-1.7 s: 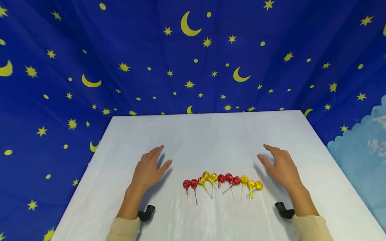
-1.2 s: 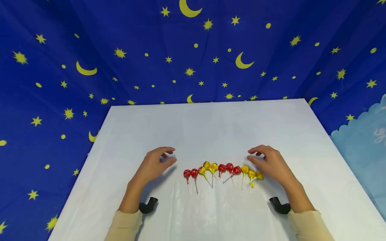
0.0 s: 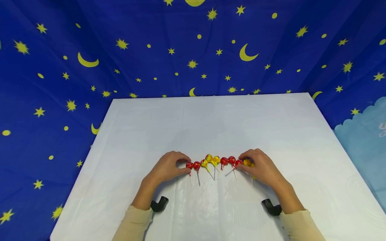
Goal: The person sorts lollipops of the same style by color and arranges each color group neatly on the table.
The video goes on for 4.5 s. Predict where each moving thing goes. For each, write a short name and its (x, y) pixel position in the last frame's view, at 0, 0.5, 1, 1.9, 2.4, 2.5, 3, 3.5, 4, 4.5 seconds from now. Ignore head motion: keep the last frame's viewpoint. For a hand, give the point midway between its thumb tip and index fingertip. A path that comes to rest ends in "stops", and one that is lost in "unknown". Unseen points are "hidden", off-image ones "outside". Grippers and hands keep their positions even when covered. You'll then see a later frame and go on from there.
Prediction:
red lollipop: (238, 163) (238, 163) (239, 162) (239, 159) (237, 146) (235, 143) (228, 131) (222, 125) (213, 115) (209, 113)
right hand: (237, 164) (237, 163) (237, 162) (238, 160) (236, 146) (235, 143) (227, 131) (221, 124) (213, 115) (209, 111)

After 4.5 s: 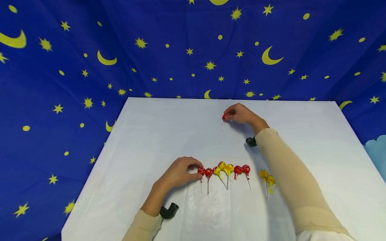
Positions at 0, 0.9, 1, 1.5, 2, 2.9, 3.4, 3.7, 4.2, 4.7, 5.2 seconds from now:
right hand: (224, 116) (223, 114) (223, 114) (227, 113) (230, 115) (233, 130) (239, 143) (242, 151) (244, 162) (245, 166) (244, 170)

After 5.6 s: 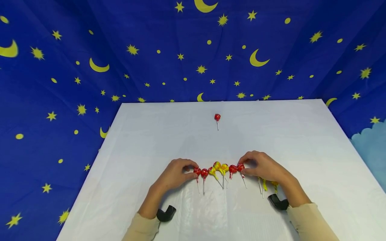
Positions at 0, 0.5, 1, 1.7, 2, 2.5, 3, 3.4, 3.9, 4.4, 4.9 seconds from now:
red lollipop: (197, 172) (197, 168) (198, 163) (200, 149) (201, 144) (203, 139) (206, 132) (207, 128) (209, 123) (211, 121) (211, 118)
left hand: (196, 172) (195, 169) (196, 164) (199, 149) (200, 145) (203, 139) (205, 132) (206, 128) (208, 123) (210, 120) (210, 118)

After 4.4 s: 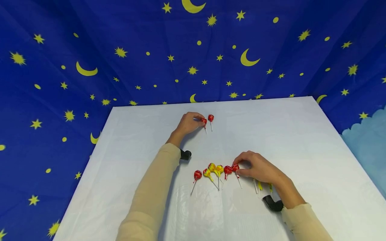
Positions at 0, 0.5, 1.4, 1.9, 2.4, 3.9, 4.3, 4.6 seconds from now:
left hand: (203, 121) (203, 119) (203, 116) (200, 113) (202, 116) (196, 138) (195, 144) (194, 149)

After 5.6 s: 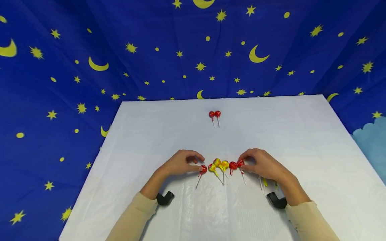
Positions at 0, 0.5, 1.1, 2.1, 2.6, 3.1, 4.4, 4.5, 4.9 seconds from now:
red lollipop: (240, 164) (241, 164) (241, 163) (239, 147) (237, 137) (234, 128) (226, 116) stops
right hand: (239, 165) (238, 165) (238, 164) (238, 147) (236, 137) (232, 128) (225, 116) (225, 115) (223, 114)

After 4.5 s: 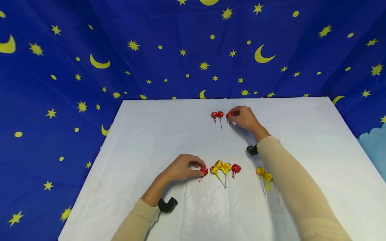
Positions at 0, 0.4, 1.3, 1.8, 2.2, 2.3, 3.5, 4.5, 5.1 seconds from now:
right hand: (228, 116) (226, 114) (230, 115) (231, 117) (233, 118) (234, 118) (235, 149) (234, 171) (234, 172)

